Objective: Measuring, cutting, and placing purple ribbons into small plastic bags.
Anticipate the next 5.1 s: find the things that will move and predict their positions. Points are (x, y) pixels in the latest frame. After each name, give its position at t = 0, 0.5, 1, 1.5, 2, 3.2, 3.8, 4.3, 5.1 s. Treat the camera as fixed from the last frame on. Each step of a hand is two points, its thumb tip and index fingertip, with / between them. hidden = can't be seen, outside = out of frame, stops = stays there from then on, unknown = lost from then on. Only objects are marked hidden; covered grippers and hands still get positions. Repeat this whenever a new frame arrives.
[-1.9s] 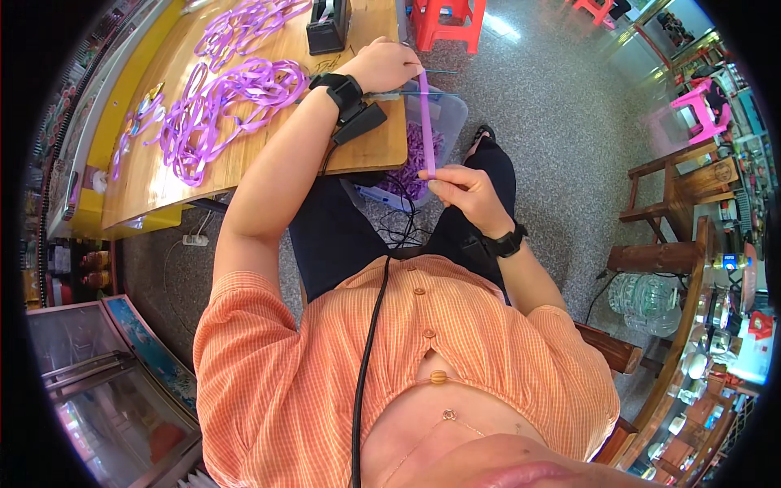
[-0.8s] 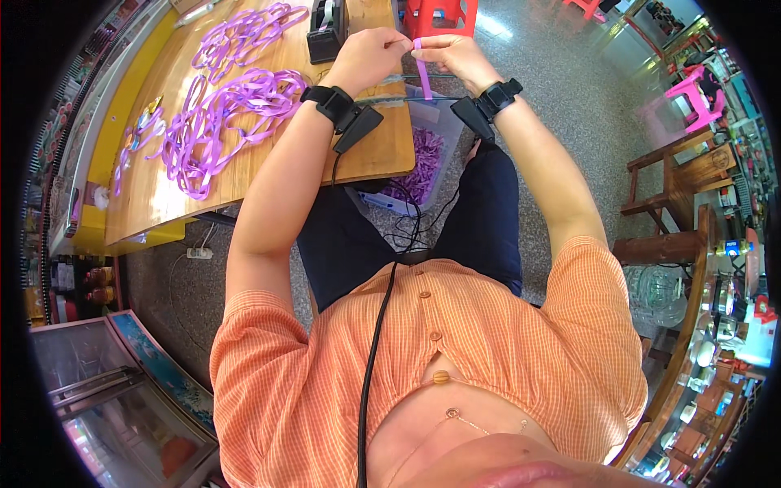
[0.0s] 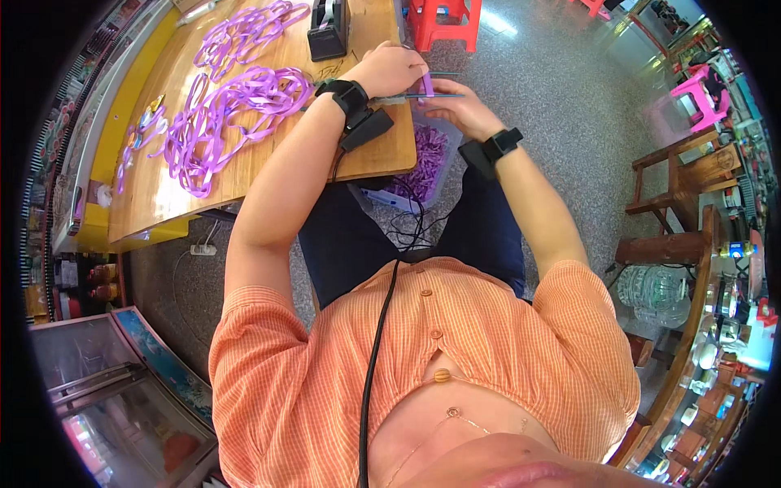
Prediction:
piece of clear tape: hidden hidden hidden hidden hidden (342, 59) (433, 77) (431, 81) hidden
left hand: (421, 68)/(422, 72) (423, 71)/(424, 75) (417, 60)/(411, 57) (432, 89)/(429, 110) (433, 99)/(431, 113) (444, 96)/(436, 118) (433, 100)/(428, 114) unknown
right hand: (428, 97)/(417, 88) (422, 106)/(416, 108) (428, 105)/(418, 109) (433, 102)/(426, 111) (337, 19)/(346, 23) (336, 50)/(348, 55) (436, 76)/(439, 77) (435, 80)/(452, 73) (461, 74)/(439, 69)

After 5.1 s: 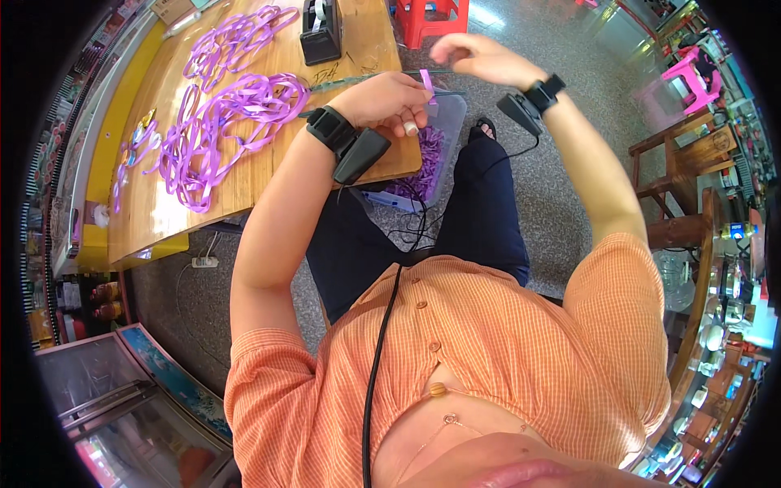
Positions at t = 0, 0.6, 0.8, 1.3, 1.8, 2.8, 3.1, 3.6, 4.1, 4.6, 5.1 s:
right hand: (459, 71)/(435, 67) (430, 93)/(415, 90) (443, 80)/(419, 88) (435, 94)/(418, 92) (419, 84)/(405, 87) (430, 85)/(408, 87) (431, 73)/(414, 83) (451, 77)/(439, 77) (502, 81)/(489, 73) (653, 377)/(603, 341) (701, 267)/(673, 216)

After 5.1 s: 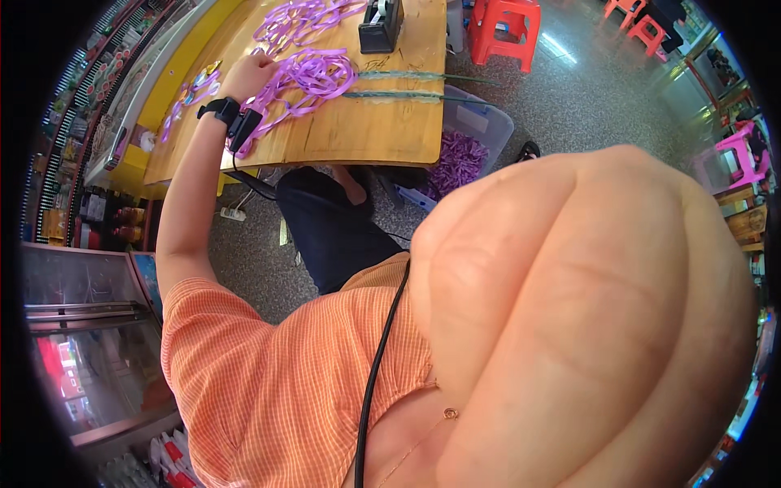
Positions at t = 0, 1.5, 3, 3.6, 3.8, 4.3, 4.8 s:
purple ribbon: hidden hidden (273, 29) (515, 72) (540, 92) (560, 101) (505, 96)
left hand: (277, 66)/(272, 65) (263, 106)/(258, 107) (279, 9)/(275, 14) (518, 44)/(496, 59) (533, 79)/(517, 94) (499, 89)/(500, 101) (502, 90)/(509, 101)
right hand: (664, 267)/(616, 188) (454, 127)/(467, 73) (403, 160)/(397, 150) (500, 109)/(539, 60) (541, 103)/(543, 83) (605, 126)/(608, 118) (504, 102)/(503, 81)

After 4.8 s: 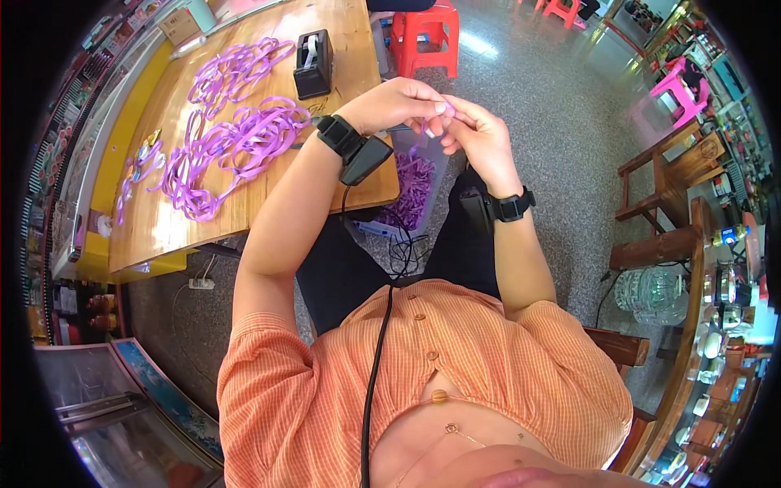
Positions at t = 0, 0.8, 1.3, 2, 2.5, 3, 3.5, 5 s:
purple ribbon: (447, 113) (420, 111) (408, 139) (414, 163) (409, 162) (416, 163) (408, 163) (413, 175)
left hand: (443, 109)/(451, 117) (413, 86)/(415, 88) (408, 100)/(412, 100) (411, 104)/(414, 96) (569, 330)/(568, 352) (558, 477)/(585, 461) (480, 271)/(475, 279) (428, 231)/(425, 238)
right hand: (447, 119)/(441, 99) (422, 99)/(413, 94) (407, 155)/(397, 154) (421, 228)/(417, 232) (419, 228)/(417, 236) (423, 228)/(421, 236) (426, 239)/(425, 239) (403, 119)/(398, 119)

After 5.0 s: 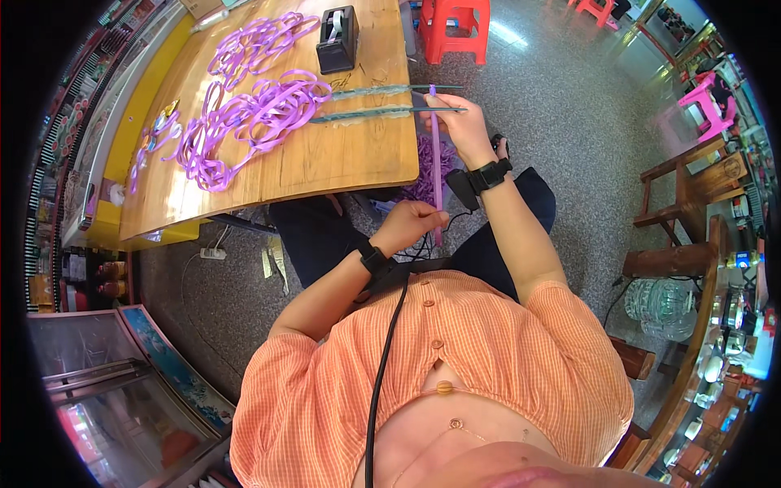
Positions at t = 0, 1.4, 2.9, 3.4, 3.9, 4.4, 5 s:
purple ribbon: (436, 159) (434, 60) (430, 128) (440, 136) (436, 72) (434, 85) (435, 100)
left hand: (446, 217)/(442, 224) (419, 36)/(424, 23) (428, 85)/(431, 83) (430, 83)/(432, 82) (421, 69)/(426, 70) (421, 61)/(421, 61) (429, 85)/(435, 83)
right hand: (429, 101)/(424, 101) (432, 21)/(427, 17) (430, 170)/(431, 171) (447, 198)/(441, 192) (440, 48)/(435, 39) (425, 66)/(425, 60) (432, 115)/(424, 110)

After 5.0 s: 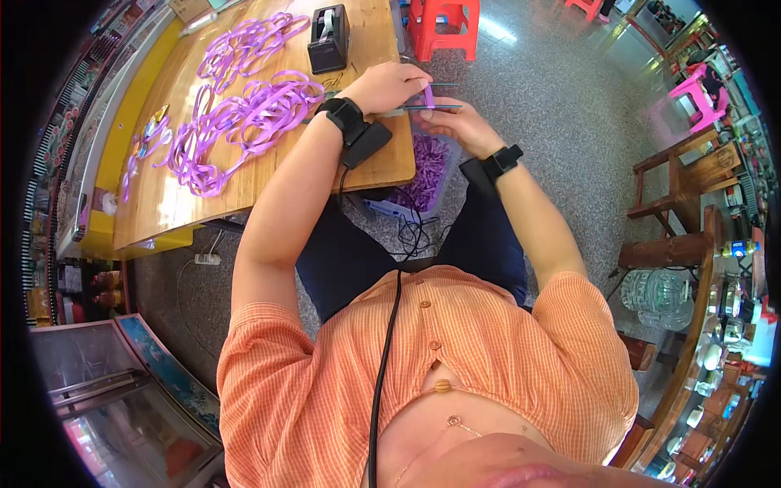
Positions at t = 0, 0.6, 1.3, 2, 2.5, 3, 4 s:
piece of clear tape: hidden hidden hidden hidden (339, 73) (431, 80) (430, 94)
left hand: (423, 82)/(428, 80) (420, 91)/(413, 106) (432, 104)/(428, 115) (431, 117)/(431, 128) (436, 113)/(430, 130) (431, 105)/(426, 119) (428, 106)/(427, 117)
right hand: (426, 112)/(417, 107) (431, 113)/(423, 118) (359, 29)/(363, 37) (327, 18)/(332, 22) (335, 63)/(343, 69) (432, 75)/(437, 77) (433, 91)/(452, 81)

